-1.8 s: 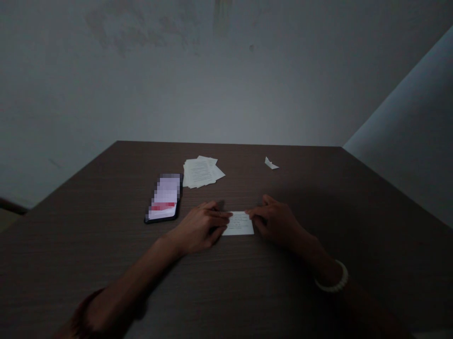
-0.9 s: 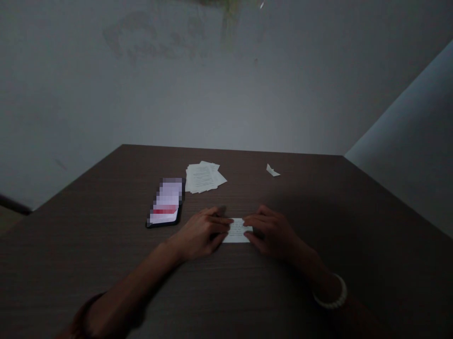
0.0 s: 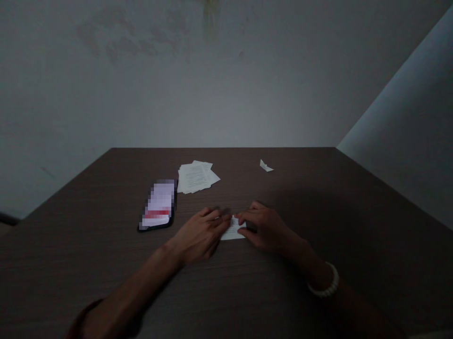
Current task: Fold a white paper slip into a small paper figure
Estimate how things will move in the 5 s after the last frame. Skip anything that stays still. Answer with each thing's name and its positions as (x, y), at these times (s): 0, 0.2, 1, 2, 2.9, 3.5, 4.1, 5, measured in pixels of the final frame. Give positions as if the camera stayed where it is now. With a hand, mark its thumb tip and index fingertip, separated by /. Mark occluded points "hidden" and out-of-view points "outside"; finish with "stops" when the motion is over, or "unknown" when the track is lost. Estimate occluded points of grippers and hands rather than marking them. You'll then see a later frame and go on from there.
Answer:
white paper slip: (232, 229) (232, 228) (229, 227) (225, 230) (227, 234) (228, 233) (228, 229) (221, 240)
left hand: (219, 237)/(232, 224) (219, 237)/(230, 224) (216, 230)/(212, 230) (215, 230)/(217, 223) (214, 229)/(223, 217) (214, 229)/(222, 216) (215, 228)/(220, 216) (215, 223)/(212, 221)
right hand: (240, 232)/(239, 226) (241, 232)/(240, 226) (241, 231)/(241, 226) (235, 237)/(225, 232) (234, 226)/(223, 220) (248, 226)/(244, 231) (249, 224)/(248, 228) (230, 224)/(228, 225)

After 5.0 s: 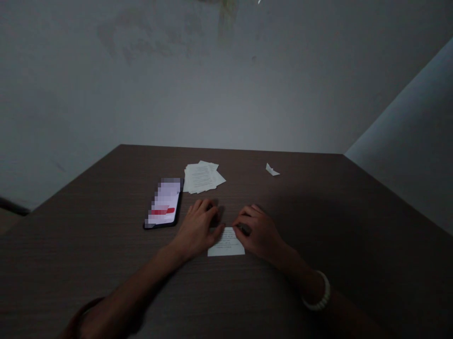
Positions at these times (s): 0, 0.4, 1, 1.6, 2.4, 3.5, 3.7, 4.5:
white paper slip: (226, 242) (226, 241) (230, 239) (227, 241) (231, 239) (231, 237) (230, 236) (230, 223)
left hand: (221, 225)/(218, 222) (211, 225)/(214, 221) (213, 227)/(214, 223) (217, 230)/(214, 222) (217, 229)/(215, 222) (226, 240)/(217, 226) (225, 240)/(217, 228) (219, 216)/(217, 217)
right hand: (236, 227)/(234, 227) (237, 226)/(235, 228) (239, 222)/(237, 223) (226, 223)/(231, 215) (249, 219)/(243, 215) (236, 234)/(235, 225) (235, 234)/(231, 224) (240, 217)/(235, 215)

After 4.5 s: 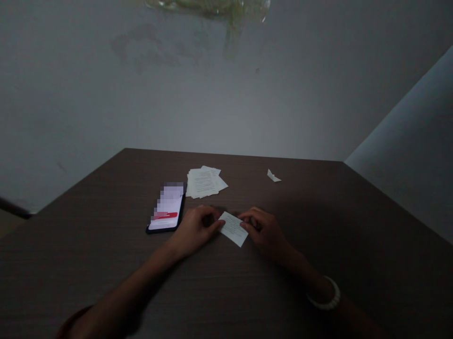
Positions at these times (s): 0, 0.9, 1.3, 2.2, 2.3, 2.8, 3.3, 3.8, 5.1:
white paper slip: (234, 229) (231, 228) (231, 229) (236, 236) (236, 237) (236, 236) (236, 237) (235, 239) (235, 241)
left hand: (223, 222)/(220, 223) (223, 224)/(222, 230) (225, 227)/(222, 231) (231, 250)/(236, 230) (230, 248)/(236, 232) (231, 246)/(238, 237) (227, 243)/(239, 237) (225, 243)/(238, 235) (228, 249)/(238, 234)
right hand: (243, 223)/(238, 221) (242, 225)/(240, 222) (241, 227)/(242, 227) (245, 229)/(240, 228) (245, 229)/(239, 228) (245, 229)/(239, 230) (241, 232)/(241, 231) (241, 235)/(242, 233) (244, 233)/(241, 233)

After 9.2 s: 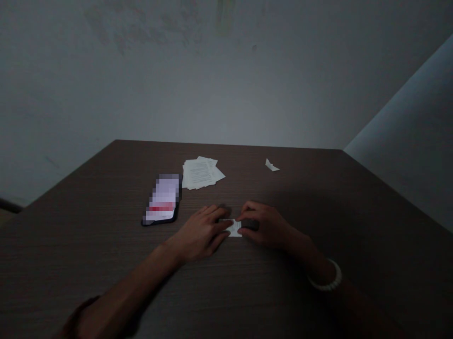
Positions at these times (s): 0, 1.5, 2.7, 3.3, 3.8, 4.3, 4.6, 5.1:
left hand: (228, 234)/(236, 225) (230, 238)/(236, 224) (228, 229)/(233, 222) (223, 228)/(230, 225) (227, 238)/(233, 228) (232, 243)/(237, 228) (232, 242)/(237, 229) (228, 233)/(236, 226)
right hand: (241, 232)/(236, 222) (245, 227)/(235, 221) (241, 220)/(239, 221) (247, 219)/(237, 221) (240, 230)/(236, 223) (241, 229)/(236, 223) (241, 229)/(236, 223) (243, 236)/(245, 229)

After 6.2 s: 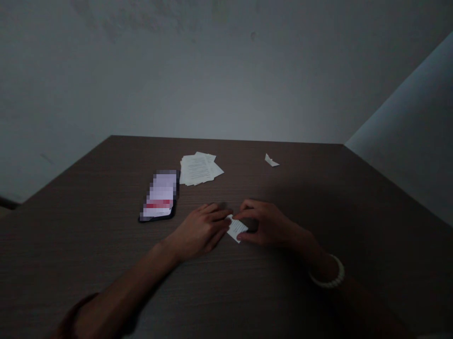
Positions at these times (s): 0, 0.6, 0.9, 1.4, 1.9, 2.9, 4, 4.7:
left hand: (228, 229)/(234, 227) (226, 222)/(230, 223) (229, 227)/(225, 225) (233, 239)/(227, 224) (231, 237)/(228, 218) (230, 237)/(227, 218) (227, 234)/(227, 213) (227, 234)/(227, 213)
right hand: (241, 237)/(233, 221) (239, 229)/(234, 223) (239, 229)/(234, 223) (239, 225)/(234, 223) (239, 227)/(234, 222) (243, 230)/(238, 219) stops

